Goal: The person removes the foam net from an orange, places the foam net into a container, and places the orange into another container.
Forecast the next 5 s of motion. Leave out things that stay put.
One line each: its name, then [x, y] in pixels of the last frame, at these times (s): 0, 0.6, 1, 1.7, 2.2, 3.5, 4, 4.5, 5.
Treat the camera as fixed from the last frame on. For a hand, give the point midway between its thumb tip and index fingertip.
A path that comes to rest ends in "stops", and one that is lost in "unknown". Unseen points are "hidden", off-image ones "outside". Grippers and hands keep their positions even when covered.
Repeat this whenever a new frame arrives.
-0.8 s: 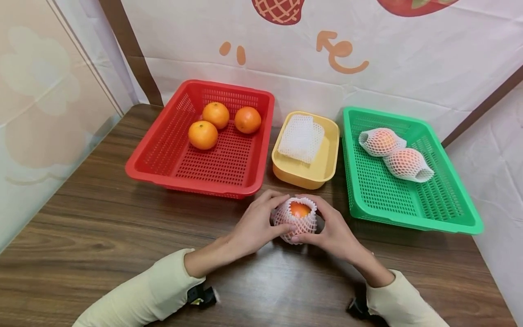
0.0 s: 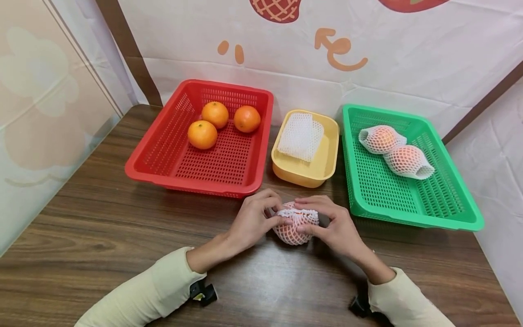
orange: [293, 225] [296, 230] [290, 233] [294, 236] [286, 239] [292, 237] [286, 238] [295, 237] [301, 240]
white foam net: [295, 223] [298, 226] [292, 227] [296, 231] [289, 233] [294, 231] [289, 231] [297, 229] [302, 233]
left hand: [276, 220] [286, 221] [278, 220] [289, 227] [277, 218] [281, 218] [272, 212] [284, 214] [285, 222]
right hand: [287, 218] [295, 219] [288, 216] [294, 215] [283, 220] [298, 214] [282, 222] [293, 216] [293, 215]

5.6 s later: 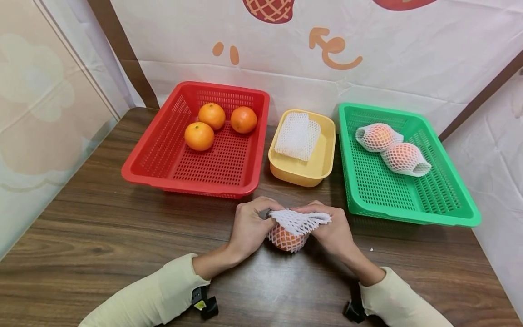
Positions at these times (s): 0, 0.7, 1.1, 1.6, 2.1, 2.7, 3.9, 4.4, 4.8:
white foam net: [294, 226] [297, 227] [294, 220] [299, 223] [297, 220] [298, 219] [304, 202] [313, 193] [321, 163]
left hand: [273, 213] [282, 221] [273, 215] [285, 219] [281, 220] [280, 215] [283, 221] [285, 230] [283, 229]
right hand: [287, 216] [292, 215] [287, 212] [293, 212] [289, 211] [291, 212] [301, 197] [311, 186] [322, 154]

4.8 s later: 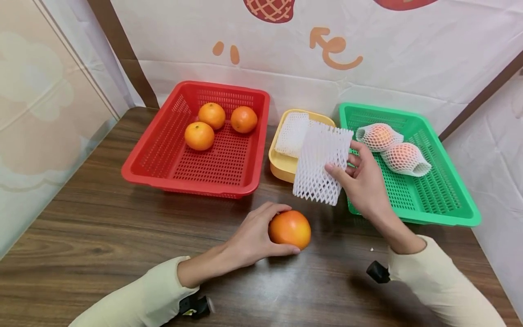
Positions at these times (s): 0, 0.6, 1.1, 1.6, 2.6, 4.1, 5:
orange: [290, 231] [270, 195] [235, 132] [222, 105] [232, 120] [232, 136] [229, 137]
white foam net: [322, 163] [311, 136] [313, 122] [308, 130] [309, 141] [315, 143] [319, 143]
left hand: [284, 229] [264, 195] [229, 130] [216, 101] [227, 118] [228, 131] [224, 126]
right hand: [323, 154] [312, 127] [311, 115] [309, 115] [295, 133] [310, 120] [386, 134]

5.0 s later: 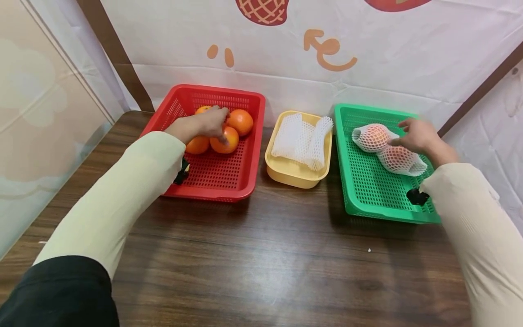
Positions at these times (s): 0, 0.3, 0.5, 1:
left hand: [219, 129] [219, 114] [215, 116] [215, 116]
right hand: [382, 135] [386, 149] [386, 155] [388, 154]

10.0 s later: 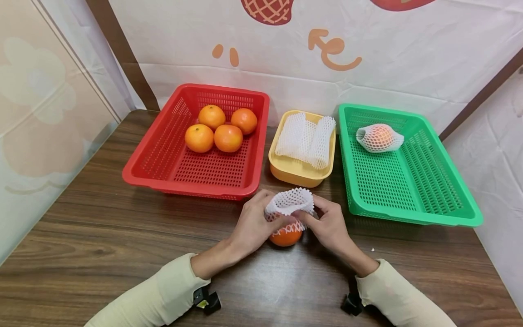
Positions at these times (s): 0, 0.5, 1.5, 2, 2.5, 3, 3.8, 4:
orange: [285, 229] [285, 229] [288, 227] [286, 225] [258, 181] [214, 147] [196, 156] [192, 156]
white foam net: [289, 210] [290, 204] [309, 181] [328, 151] [318, 129] [313, 127] [310, 136] [308, 136]
left hand: [281, 211] [277, 210] [281, 223] [281, 220] [252, 178] [208, 142] [189, 150] [187, 152]
right hand: [284, 207] [283, 205] [305, 190] [329, 155] [318, 127] [305, 117] [294, 134] [294, 140]

